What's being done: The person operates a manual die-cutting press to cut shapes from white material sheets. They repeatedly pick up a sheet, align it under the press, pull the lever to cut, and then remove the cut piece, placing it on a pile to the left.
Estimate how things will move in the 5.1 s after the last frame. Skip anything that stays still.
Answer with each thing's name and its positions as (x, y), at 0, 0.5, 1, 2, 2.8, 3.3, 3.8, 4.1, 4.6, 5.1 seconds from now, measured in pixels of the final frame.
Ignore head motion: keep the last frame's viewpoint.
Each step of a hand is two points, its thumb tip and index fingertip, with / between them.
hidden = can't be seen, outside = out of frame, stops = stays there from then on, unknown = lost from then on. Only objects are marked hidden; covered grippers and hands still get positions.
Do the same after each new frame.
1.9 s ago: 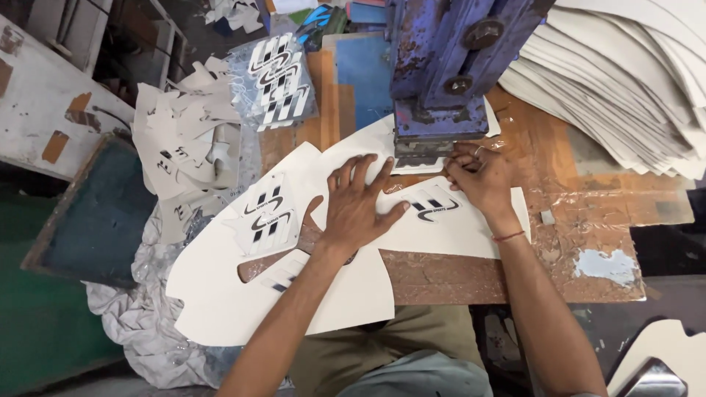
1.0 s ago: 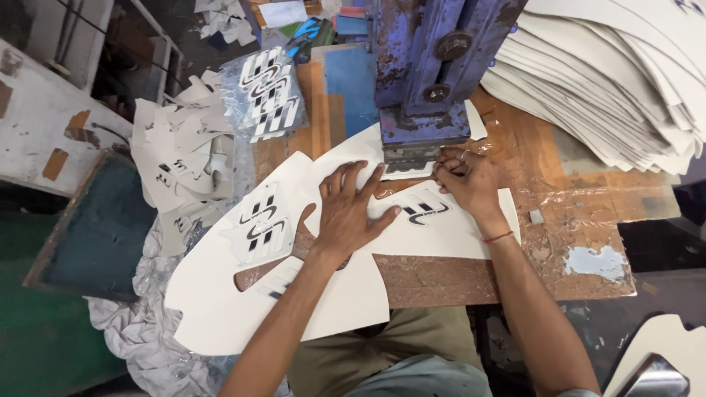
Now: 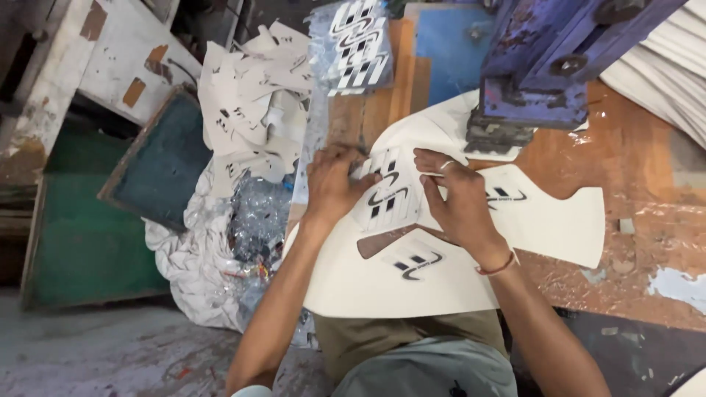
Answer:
white shoe-upper sheet with logo: (381, 256) (370, 245) (395, 238) hidden hidden hidden hidden hidden hidden hidden
white shoe-upper sheet with logo: (502, 204) (502, 204) (502, 204) (454, 180) (344, 224) (306, 223) stops
white shoe-upper sheet with logo: hidden hidden hidden hidden outside (550, 217) (503, 230) (486, 174) (500, 175) (466, 186)
clear logo transfer film: (386, 193) (331, 277) (527, 240) (667, 238) outside outside outside outside outside (599, 253)
left hand: (377, 175)/(363, 158) (341, 306)/(336, 306) (423, 239)/(414, 181) (435, 114)/(415, 87) (317, 186)/(285, 156) (417, 153)/(431, 132) (474, 218)/(447, 148) (460, 152)/(424, 93) (473, 184)/(468, 138) (455, 194)/(446, 146)
right hand: (425, 176)/(420, 151) (416, 179)/(415, 156) (552, 255)/(554, 243) (606, 233)/(616, 232) outside (516, 286)/(510, 260) (541, 229)/(572, 187) (529, 152)/(557, 116) (631, 230)/outside (642, 258)/(637, 243)

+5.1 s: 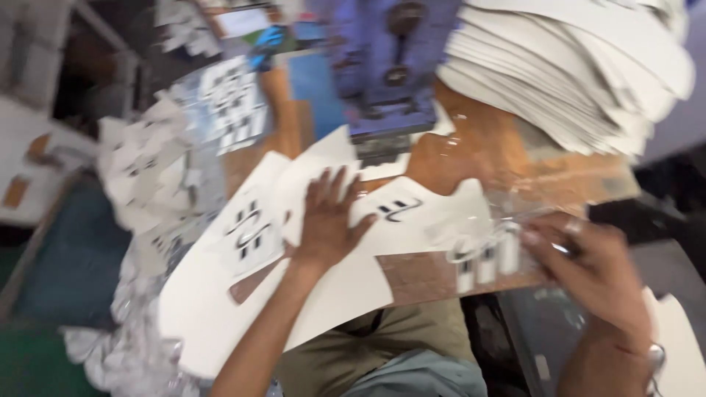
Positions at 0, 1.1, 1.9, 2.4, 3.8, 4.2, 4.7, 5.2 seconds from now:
white shoe-upper sheet with logo: (237, 298) (237, 298) (237, 298) (237, 298) (293, 297) (308, 280) (308, 276) (284, 270)
white shoe-upper sheet with logo: (375, 210) (370, 203) (372, 208) (375, 208) (359, 203) stops
clear logo transfer film: (485, 243) (391, 167) (384, 171) (387, 169) hidden hidden hidden hidden
clear logo transfer film: (249, 234) (249, 234) (249, 234) (249, 234) (267, 255) (288, 222) (253, 309) (368, 258)
left hand: (373, 217)/(354, 176) (377, 216)/(348, 173) (380, 213)/(353, 167) (382, 215)/(353, 169) (241, 257)/(222, 238) (275, 217)/(258, 198) (278, 337)/(275, 339) (345, 264)/(329, 227)
right hand: (527, 235)/(521, 223) (430, 156)/(423, 147) (417, 165)/(419, 149) (417, 167)/(418, 150) (431, 257)/(431, 238) (331, 203)/(321, 186) (324, 207)/(317, 188) (412, 259)/(402, 239)

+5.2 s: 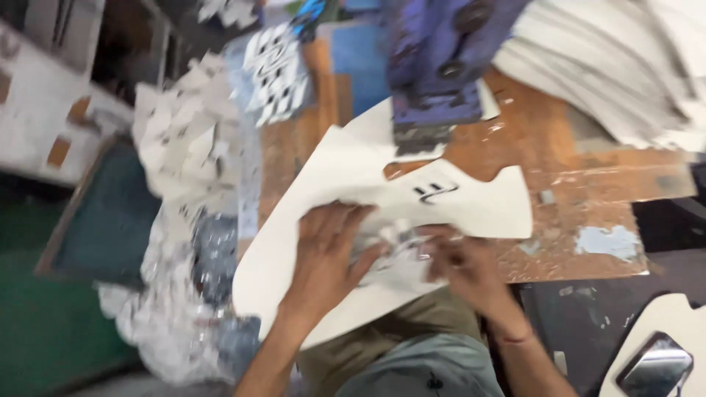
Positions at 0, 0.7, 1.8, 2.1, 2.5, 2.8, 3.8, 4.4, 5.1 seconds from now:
white shoe-upper sheet with logo: (314, 259) (91, 134) hidden hidden hidden hidden hidden hidden hidden
white shoe-upper sheet with logo: (419, 185) (419, 185) (299, 266) (260, 266) stops
white shoe-upper sheet with logo: hidden hidden outside (631, 82) (452, 235) (450, 208) (414, 199) (401, 193) (399, 194)
clear logo transfer film: (399, 251) (579, 218) (592, 206) (592, 206) (592, 206) (592, 206) (672, 228) (391, 196) (418, 157)
left hand: (379, 256)/(365, 219) (199, 222)/(189, 204) (278, 218)/(245, 198) (360, 217)/(344, 173) (407, 228)/(382, 177) (411, 201)/(373, 145) (404, 211)/(390, 171) (398, 209)/(389, 168) (406, 208)/(390, 169)
right hand: (444, 255)/(435, 234) (609, 202)/(604, 184) outside (580, 194)/(576, 180) (453, 297)/(451, 267) (465, 189)/(484, 146) (663, 237)/(658, 248) (424, 190)/(414, 179) (452, 146)/(448, 139)

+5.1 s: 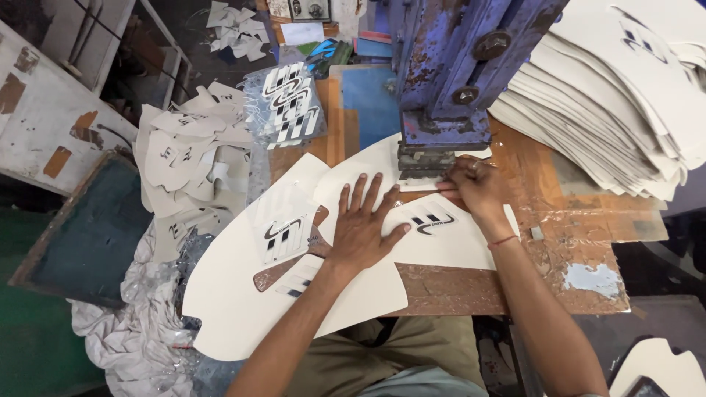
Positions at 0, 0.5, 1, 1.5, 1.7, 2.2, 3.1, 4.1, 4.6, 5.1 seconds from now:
white shoe-upper sheet with logo: (254, 276) (254, 276) (254, 276) (254, 276) (254, 276) (263, 283) (329, 278) (147, 168) hidden hidden
clear logo transfer film: (282, 224) (282, 224) (282, 224) (282, 224) (282, 224) (302, 223) (335, 221) hidden hidden hidden
clear logo transfer film: hidden hidden hidden hidden hidden hidden hidden hidden (301, 110) (466, 256)
left hand: (408, 226)/(395, 188) (408, 225)/(390, 181) (408, 223)/(392, 180) (409, 225)/(391, 182) (410, 225)/(392, 182) (337, 208)/(317, 170) (333, 201)/(339, 194) (179, 234)/(176, 222) (292, 113)/(291, 106) (394, 247)/(406, 216)
right hand: (454, 172)/(451, 165) (450, 182)/(449, 170) (451, 180)/(450, 167) (451, 182)/(449, 168) (451, 181)/(450, 168) (471, 214)/(475, 199) (359, 232)/(367, 234) (428, 305)/(427, 284) (473, 262)/(477, 255) (493, 258)/(493, 243)

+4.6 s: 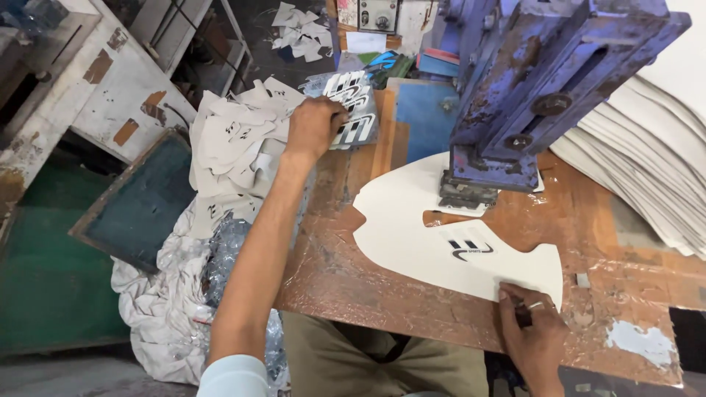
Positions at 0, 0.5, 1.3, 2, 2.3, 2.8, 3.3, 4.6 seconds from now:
white shoe-upper sheet with logo: (441, 229) (441, 229) (325, 275) (278, 277) stops
white shoe-upper sheet with logo: hidden hidden outside (451, 278) (453, 254) (454, 239) (443, 232) (445, 233)
clear logo transfer film: hidden hidden (330, 228) (312, 231) stops
clear logo transfer film: (353, 116) (497, 286) (615, 301) (615, 301) (615, 301) (615, 301) (672, 334) (458, 204)
left hand: (344, 118)/(344, 111) (424, 264)/(442, 235) (309, 235)/(289, 221) (425, 252)/(408, 208) (438, 238)/(413, 178) (443, 216)/(416, 163) (437, 238)/(433, 203) (434, 238)/(427, 199)
right hand: (505, 294)/(510, 287) (526, 294)/(528, 278) outside (484, 360)/(481, 339) (504, 242)/(527, 207) (513, 221)/(534, 201) (702, 356)/(697, 355) (486, 207)/(489, 194)

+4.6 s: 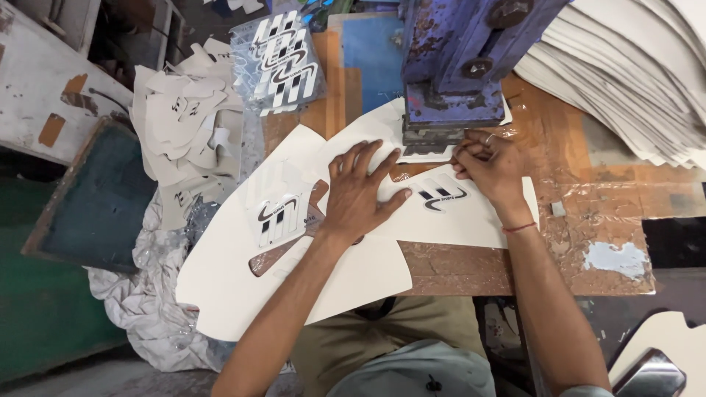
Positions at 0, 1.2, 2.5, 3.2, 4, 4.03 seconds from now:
white shoe-upper sheet with logo: (252, 259) (311, 265) (263, 254) hidden hidden hidden
white shoe-upper sheet with logo: (419, 187) (415, 182) (415, 182) (415, 182) (407, 201) (402, 204)
clear logo transfer film: (278, 204) (289, 218) hidden hidden hidden hidden
clear logo transfer film: hidden hidden (302, 71) (296, 85) outside outside
left hand: (408, 195)/(395, 154) (273, 203)/(250, 195) (211, 251)/(192, 232) (303, 138)/(300, 121) (401, 137)/(383, 114) (399, 139)/(379, 118)
right hand: (459, 150)/(461, 136) (464, 242)/(464, 216) (377, 367)/(362, 333) (483, 245)/(483, 233) (705, 83)/outside (702, 47)/outside

